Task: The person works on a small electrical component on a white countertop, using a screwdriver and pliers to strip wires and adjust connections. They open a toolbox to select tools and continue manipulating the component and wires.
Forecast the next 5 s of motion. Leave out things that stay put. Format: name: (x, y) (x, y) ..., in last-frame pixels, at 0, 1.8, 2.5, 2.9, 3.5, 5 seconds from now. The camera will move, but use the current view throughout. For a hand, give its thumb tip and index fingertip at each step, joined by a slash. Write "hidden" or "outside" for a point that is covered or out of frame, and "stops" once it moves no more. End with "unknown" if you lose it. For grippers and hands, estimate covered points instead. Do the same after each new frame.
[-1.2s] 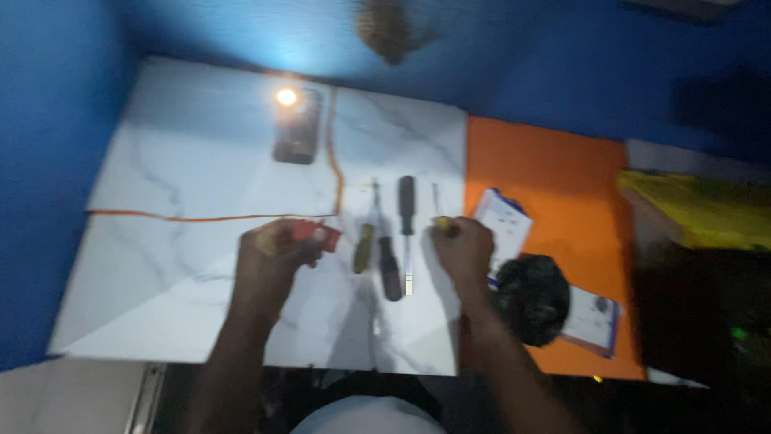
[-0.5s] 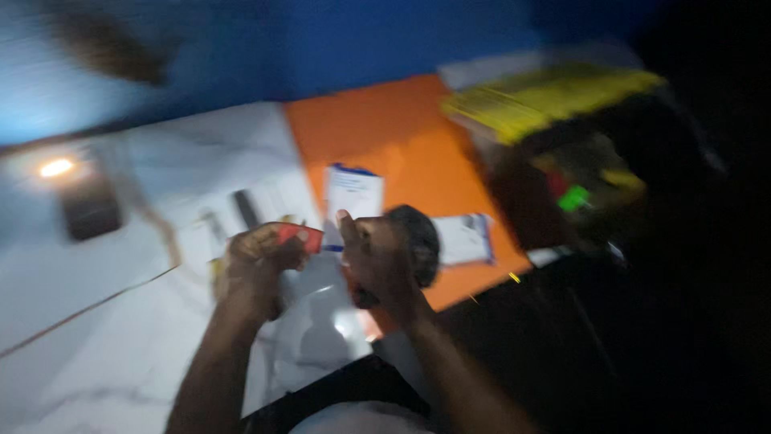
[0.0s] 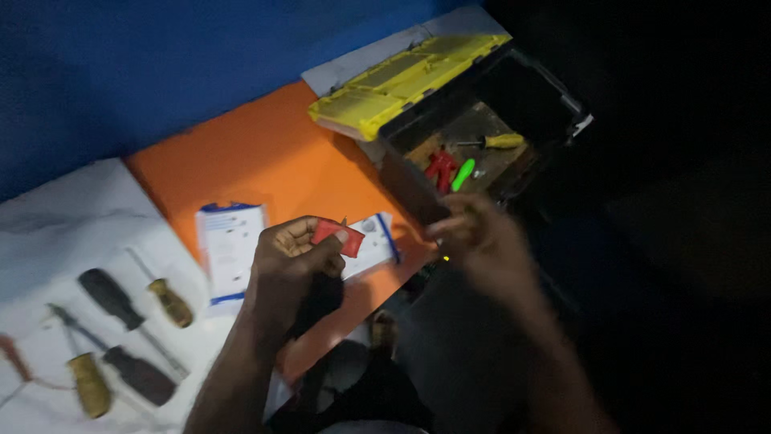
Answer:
small red electrical component: (339, 237) (302, 229) (147, 305) (127, 295) (161, 287) (91, 332)
red-handled pliers: (442, 166) (475, 114) (272, 287) (272, 265) (270, 263) (328, 204)
left hand: (336, 239)/(342, 239) (302, 225)/(313, 234) (142, 305)/(161, 297) (117, 286)/(152, 287) (132, 273)/(171, 270) (91, 307)/(124, 310)
right hand: (438, 231)/(438, 199) (505, 116)/(491, 114) (248, 328)/(261, 324) (268, 330)/(241, 298) (278, 305)/(244, 281) (317, 251)/(311, 223)

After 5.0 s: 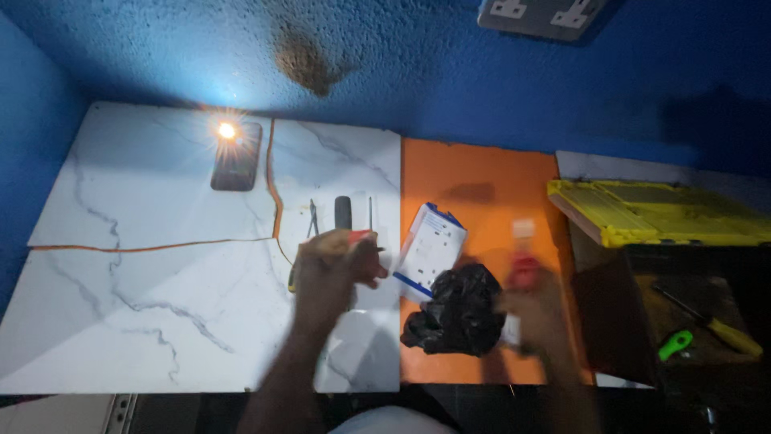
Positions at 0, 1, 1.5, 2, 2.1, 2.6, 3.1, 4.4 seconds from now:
small red electrical component: (364, 245) (424, 234) (420, 236) (418, 241) (413, 236) (421, 240) (410, 232) (400, 255)
red-handled pliers: (524, 268) (451, 280) (448, 281) (456, 278) (460, 281) (450, 283) (435, 279) (432, 293)
left hand: (379, 232)/(382, 244) (430, 240)/(425, 235) (434, 241)/(427, 245) (431, 249)/(426, 248) (428, 246)/(424, 236) (430, 254)/(422, 251) (410, 233)/(411, 231) (405, 250)/(407, 245)
right hand: (502, 301)/(513, 276) (443, 310)/(431, 297) (439, 308)/(432, 309) (442, 284)/(438, 295) (447, 282)/(436, 287) (437, 294)/(437, 305) (424, 293)/(422, 286) (419, 311)/(422, 297)

